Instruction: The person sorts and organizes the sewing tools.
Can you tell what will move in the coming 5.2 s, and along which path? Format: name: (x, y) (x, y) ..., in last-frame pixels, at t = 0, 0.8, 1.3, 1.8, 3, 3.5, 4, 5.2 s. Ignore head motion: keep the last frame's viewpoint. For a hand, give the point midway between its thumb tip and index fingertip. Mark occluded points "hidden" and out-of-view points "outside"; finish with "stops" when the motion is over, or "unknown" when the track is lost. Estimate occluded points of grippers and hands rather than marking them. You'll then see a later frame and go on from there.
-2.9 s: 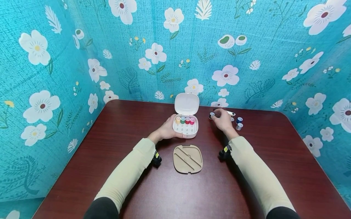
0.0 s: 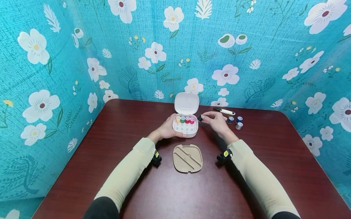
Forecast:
black thread spool: (200, 119) (191, 119) (185, 120) (181, 122) (177, 122) stops
right hand: (205, 116) (196, 116) (190, 118) (184, 119) (180, 121) (180, 122) (180, 120) (187, 122)

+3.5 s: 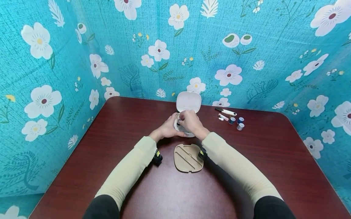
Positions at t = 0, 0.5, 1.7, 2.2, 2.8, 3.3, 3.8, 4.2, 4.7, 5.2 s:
right hand: (182, 121) (182, 120) (189, 121) (195, 121) (201, 125) (207, 127) (217, 127) (225, 128) (238, 131) (247, 127)

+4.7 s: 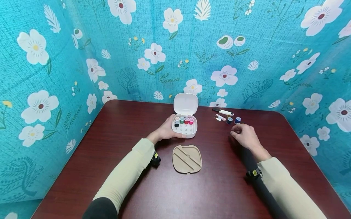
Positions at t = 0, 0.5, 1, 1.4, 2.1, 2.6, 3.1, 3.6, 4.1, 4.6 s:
gray thread spool: (238, 126) (238, 126) (237, 127) (237, 127) (227, 128) (217, 127) (206, 124) (199, 123) (191, 123) (184, 122)
right hand: (235, 131) (244, 126) (242, 124) (241, 125) (233, 125) (222, 124) (212, 121) (204, 121) (195, 120) (187, 120)

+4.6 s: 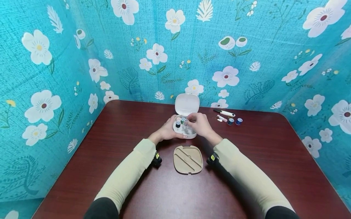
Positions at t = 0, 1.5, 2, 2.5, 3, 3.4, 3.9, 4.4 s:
right hand: (189, 121) (185, 124) (185, 125) (188, 126) (191, 126) (192, 126) (196, 125) (202, 125)

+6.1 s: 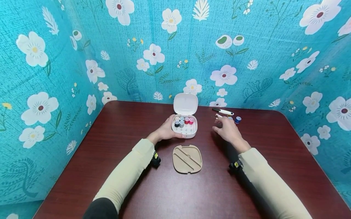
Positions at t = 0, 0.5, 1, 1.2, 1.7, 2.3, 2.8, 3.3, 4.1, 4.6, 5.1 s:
dark teal thread spool: (230, 119) (230, 119) (230, 119) (230, 119) (230, 121) (230, 121) (230, 120) (230, 120) (229, 121) (226, 123) (221, 124)
right hand: (217, 125) (223, 126) (229, 126) (231, 125) (233, 123) (232, 119) (233, 117) (233, 117) (233, 118) (230, 119) (226, 120)

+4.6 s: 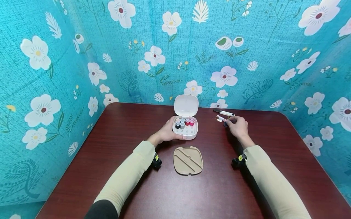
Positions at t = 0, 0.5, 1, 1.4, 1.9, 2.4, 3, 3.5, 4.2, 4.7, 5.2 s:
dark teal thread spool: (226, 123) (222, 125) (217, 125) (213, 125) (210, 125) (207, 123) (203, 123) (200, 124) (194, 124) (191, 125) (189, 124)
right hand: (231, 120) (227, 121) (223, 121) (219, 121) (216, 122) (211, 121) (207, 121) (203, 122) (197, 122) (194, 123) (192, 123)

